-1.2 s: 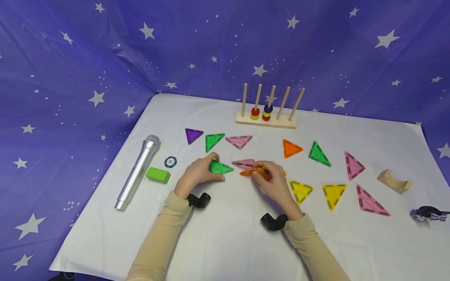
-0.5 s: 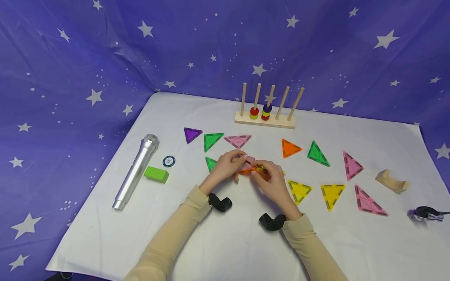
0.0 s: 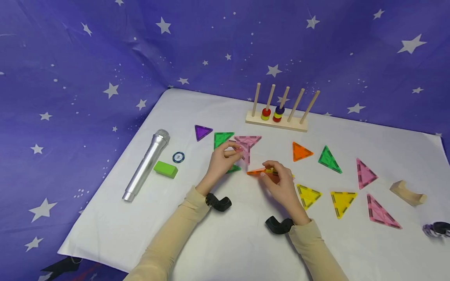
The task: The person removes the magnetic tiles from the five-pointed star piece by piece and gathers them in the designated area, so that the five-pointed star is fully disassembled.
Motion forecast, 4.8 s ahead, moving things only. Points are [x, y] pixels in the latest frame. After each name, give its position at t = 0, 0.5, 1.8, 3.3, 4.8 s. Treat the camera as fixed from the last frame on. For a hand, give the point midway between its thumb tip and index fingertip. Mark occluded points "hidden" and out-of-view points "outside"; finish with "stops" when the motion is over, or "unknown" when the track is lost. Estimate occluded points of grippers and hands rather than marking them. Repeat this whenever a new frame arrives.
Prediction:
pink triangular magnetic tile: [243, 152] [206, 162] [203, 165] stops
orange triangular magnetic tile: [257, 173] [257, 173] [259, 166] [273, 149] [273, 149]
left hand: [239, 150] [203, 159] [259, 166] [260, 174] [261, 176]
right hand: [261, 170] [262, 170] [262, 175] [262, 176] [267, 178]

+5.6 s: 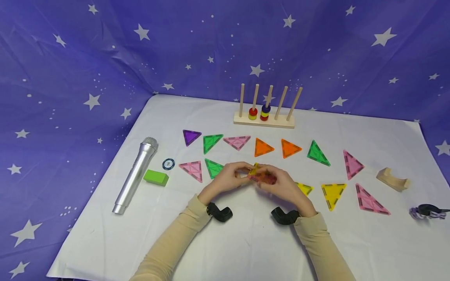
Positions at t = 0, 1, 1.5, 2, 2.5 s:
pink triangular magnetic tile: [266, 178] [257, 176] [258, 176] [276, 172] [271, 172]
pair of yellow triangular magnetic tiles: [255, 169] [250, 169] [251, 168] [251, 182] [251, 196]
left hand: [253, 174] [242, 176] [243, 176] [241, 185] [242, 196]
right hand: [256, 179] [260, 175] [260, 176] [278, 170] [275, 168]

